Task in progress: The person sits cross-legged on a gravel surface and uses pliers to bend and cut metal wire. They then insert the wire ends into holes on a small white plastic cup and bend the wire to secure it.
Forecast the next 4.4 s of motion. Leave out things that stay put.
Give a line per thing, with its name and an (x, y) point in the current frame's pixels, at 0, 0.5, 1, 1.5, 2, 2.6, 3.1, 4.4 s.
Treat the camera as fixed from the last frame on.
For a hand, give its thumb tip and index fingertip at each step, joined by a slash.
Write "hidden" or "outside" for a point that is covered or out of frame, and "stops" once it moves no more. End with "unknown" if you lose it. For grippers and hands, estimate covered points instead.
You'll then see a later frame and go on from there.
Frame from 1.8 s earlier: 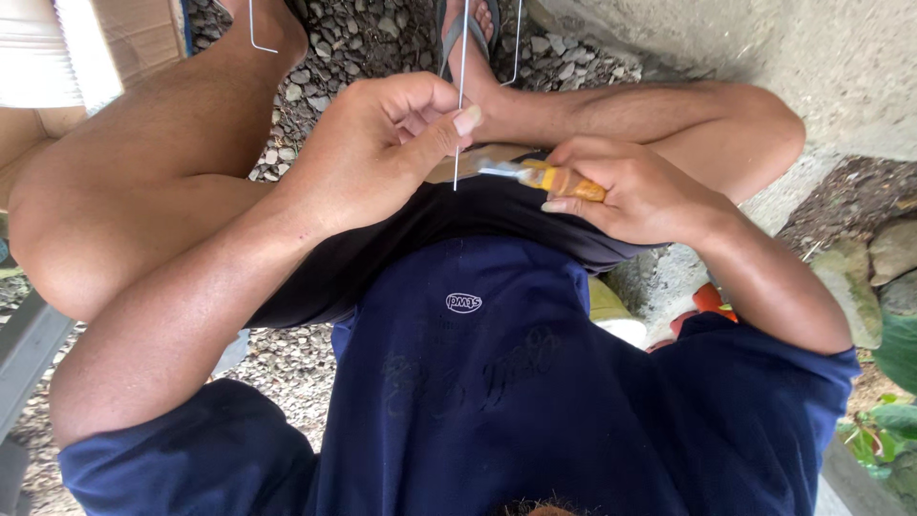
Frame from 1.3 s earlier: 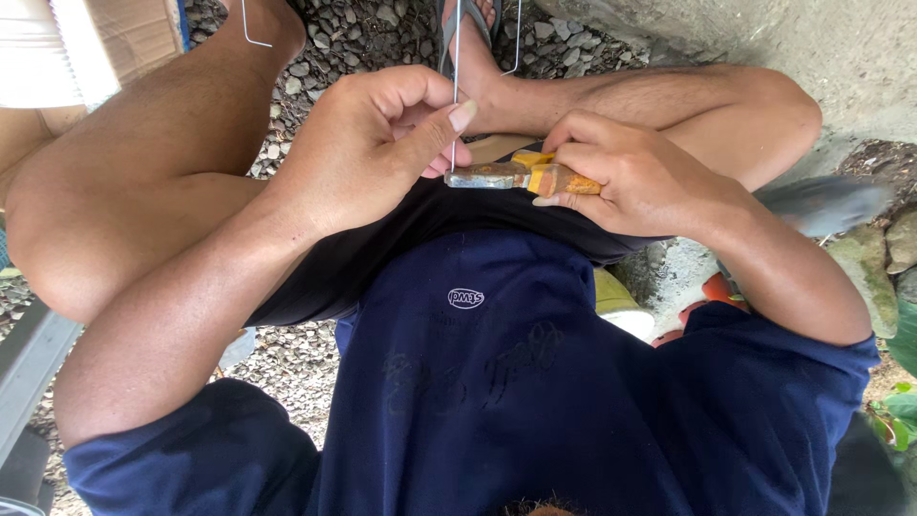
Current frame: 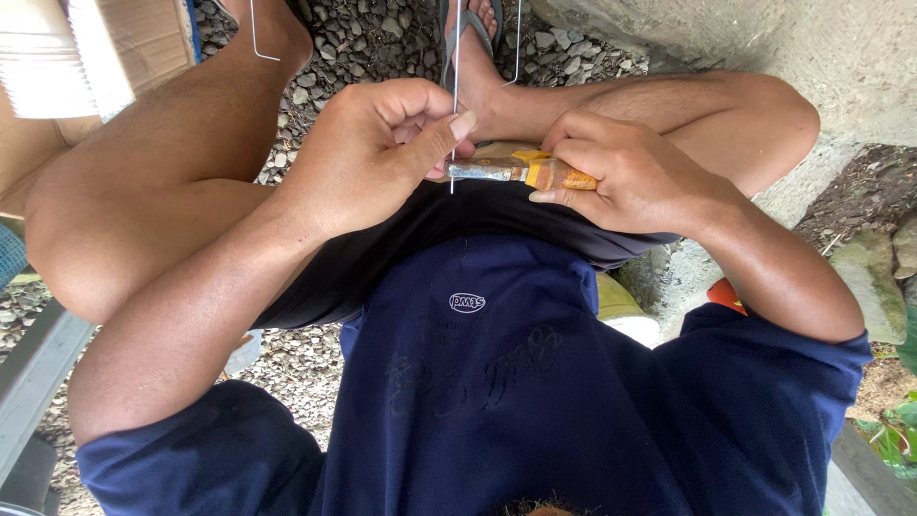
yellow-handled pliers: (533, 171) (536, 171) (539, 168) (581, 161) (574, 131) outside outside outside
three-pronged metal wire hanger: (456, 72) (461, 71) (460, 70) (477, 56) (464, 46) outside outside (490, 51)
left hand: (461, 123)/(466, 137) (463, 127)/(465, 140) (467, 113)/(469, 132) (481, 135)/(483, 145) (473, 117)/(482, 126) (460, 116)/(470, 117) (471, 127)/(483, 120) (500, 132)/(516, 117)
right hand: (537, 205)/(554, 180) (541, 202)/(561, 174) (540, 189)/(542, 155) (584, 123)/(604, 91) (563, 93)/(570, 31) outside outside (503, 153)/(508, 129)

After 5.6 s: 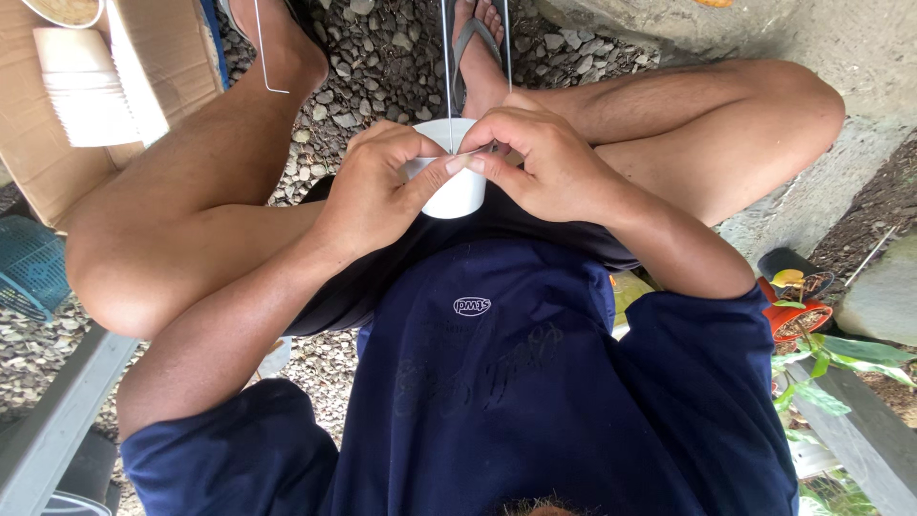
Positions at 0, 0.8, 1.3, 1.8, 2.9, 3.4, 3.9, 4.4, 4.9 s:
three-pronged metal wire hanger: (447, 72) (445, 64) (457, 66) (447, 72) (429, 69) (466, 86) (434, 112) (428, 109) (460, 120)
small white plastic cup: (449, 172) (436, 151) (438, 154) (438, 158) (450, 176) (449, 196) (451, 239) (456, 237) (457, 223)
left hand: (460, 165)/(446, 167) (457, 172)/(457, 159) (459, 169)/(449, 158) (458, 169)/(450, 159) (462, 192)/(431, 179) (400, 177)/(405, 188) (394, 202)/(406, 219) (402, 204)/(410, 215) (451, 203)/(427, 157)
right hand: (469, 162)/(464, 152) (449, 158)/(460, 149) (453, 148)/(450, 154) (450, 151)/(445, 155) (521, 77)/(522, 56) (534, 179)/(515, 160) (502, 222)/(495, 201) (489, 230)/(493, 206) (461, 226)/(471, 208)

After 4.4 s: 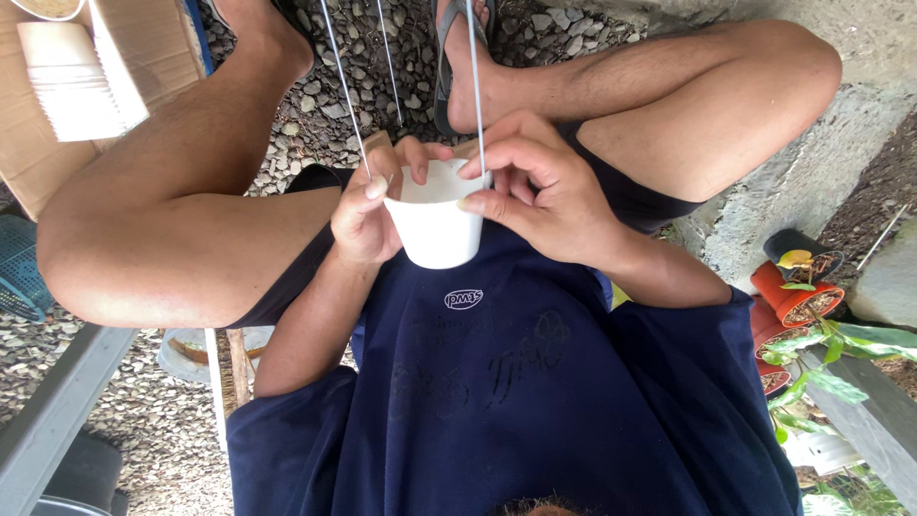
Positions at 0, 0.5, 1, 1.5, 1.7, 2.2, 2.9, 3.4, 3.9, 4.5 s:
three-pronged metal wire hanger: (398, 79) (440, 95) (439, 90) (437, 86) (430, 84) (426, 82) (430, 84) (422, 87) (407, 98) (427, 111)
small white plastic cup: (436, 215) (442, 204) (447, 202) (452, 200) (450, 198) (449, 202) (449, 198) (450, 198) (438, 201) (438, 206)
left hand: (377, 183)/(389, 195) (435, 183)/(411, 138) (439, 180)/(414, 140) (444, 164)/(452, 147) (446, 171)/(459, 159) (453, 178)/(456, 171) (455, 177)/(454, 178) (450, 179)/(454, 177) (417, 195)/(414, 193) (428, 205)/(406, 143)
right hand: (469, 207)/(472, 180) (445, 206)/(455, 187) (453, 196)/(460, 206) (453, 194)/(453, 199) (453, 199)/(449, 200) (451, 201)/(452, 210) (452, 197)/(447, 196) (458, 197)/(452, 176) (511, 149)/(506, 136) (481, 208)/(471, 185)

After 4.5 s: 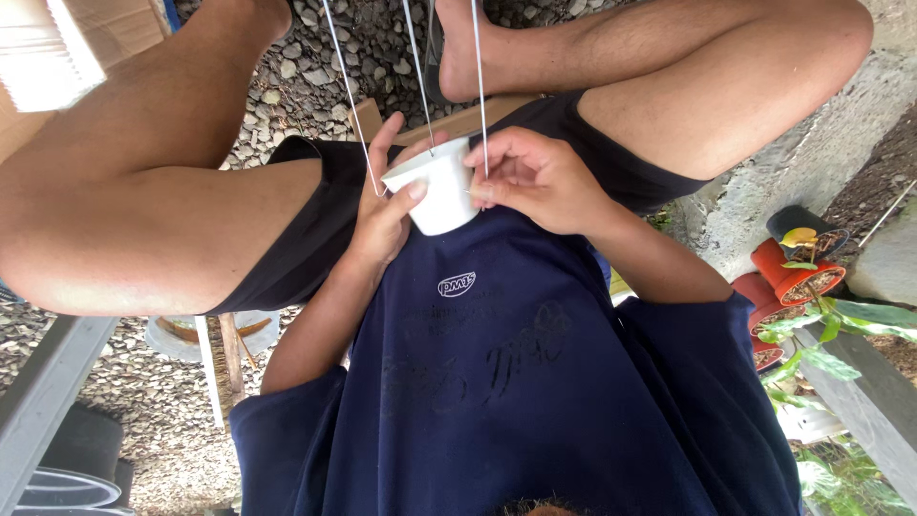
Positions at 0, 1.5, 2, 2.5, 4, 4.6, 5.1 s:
three-pronged metal wire hanger: (421, 83) (436, 84) (439, 83) (440, 72) (433, 66) (422, 76) (411, 94)
left hand: (423, 189)/(397, 118) (451, 221)/(414, 113) (451, 217)/(409, 114) (455, 193)/(437, 173) (450, 195)/(439, 189) (450, 229)/(355, 147) (437, 223)/(417, 188)
right hand: (481, 191)/(471, 166) (484, 194)/(482, 173) (483, 196)/(484, 206) (460, 174)/(461, 191) (448, 177)/(451, 181) (468, 173)/(460, 180) (482, 152)/(466, 152)

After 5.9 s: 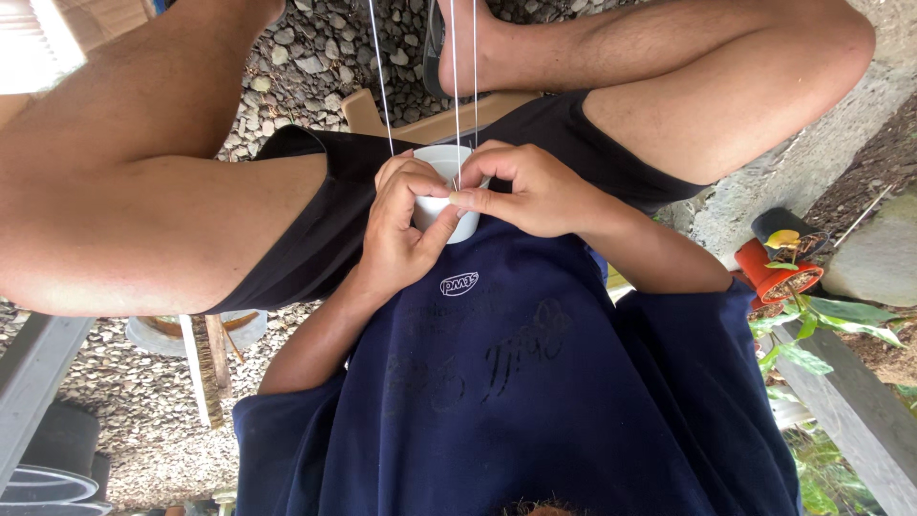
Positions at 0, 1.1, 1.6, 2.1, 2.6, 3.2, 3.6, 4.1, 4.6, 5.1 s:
three-pronged metal wire hanger: (456, 86) (456, 70) (465, 68) (453, 64) (406, 62) (459, 67) (454, 71) (451, 82) (450, 80) (461, 80)
left hand: (464, 206)/(443, 191) (468, 170)/(469, 157) (471, 170)/(471, 158) (468, 176)/(459, 153) (450, 216)/(389, 127) (441, 189)/(413, 145) (459, 192)/(448, 164) (455, 194)/(446, 174) (451, 205)/(445, 190) (404, 197)/(390, 158)
right hand: (459, 204)/(462, 197) (457, 189)/(457, 185) (458, 193)/(455, 183) (459, 194)/(455, 183) (513, 176)/(522, 122) (469, 185)/(468, 167) (465, 178)/(464, 168) (462, 173)/(458, 147) (516, 110)/(514, 76) (460, 221)/(459, 180)

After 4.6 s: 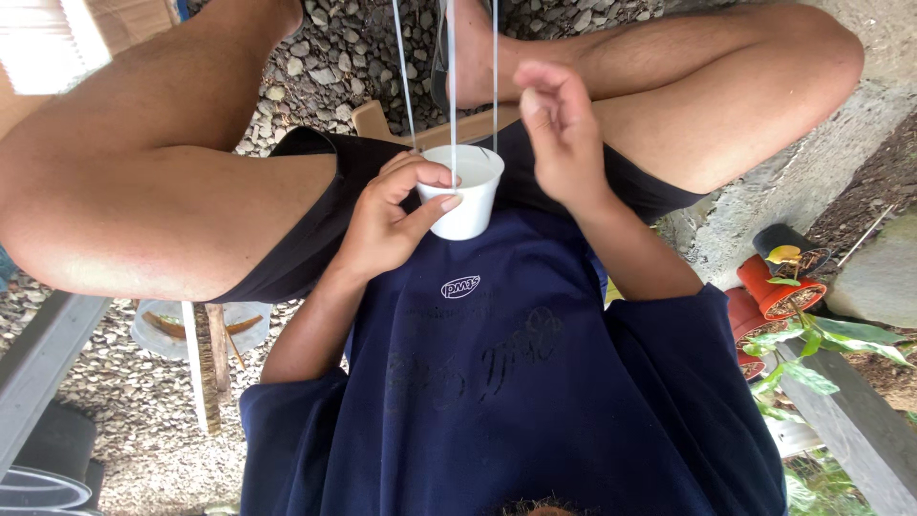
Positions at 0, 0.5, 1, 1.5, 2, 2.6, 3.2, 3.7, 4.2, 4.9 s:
yellow-handled pliers: hidden hidden hidden hidden hidden hidden hidden hidden (682, 10) (509, 174)
three-pronged metal wire hanger: (453, 80) (463, 79) (450, 94) (441, 84) (429, 82) (423, 82) (418, 78) (416, 78) (420, 86) (420, 93)
small white plastic cup: (460, 192) (444, 189) (430, 190) (436, 191) (441, 191) (440, 192) stops
left hand: (452, 201)/(447, 186) (406, 189)/(394, 152) (434, 178)/(428, 174) (446, 163)/(441, 158) (444, 159)/(433, 164) (441, 159)/(434, 166) (438, 158)/(431, 167) stops
right hand: (516, 110)/(515, 78) (460, 215)/(460, 176) (447, 193)/(444, 176) (444, 195)/(440, 175) (441, 190)/(439, 174) (438, 190)/(445, 174) (441, 189)/(452, 177) unknown

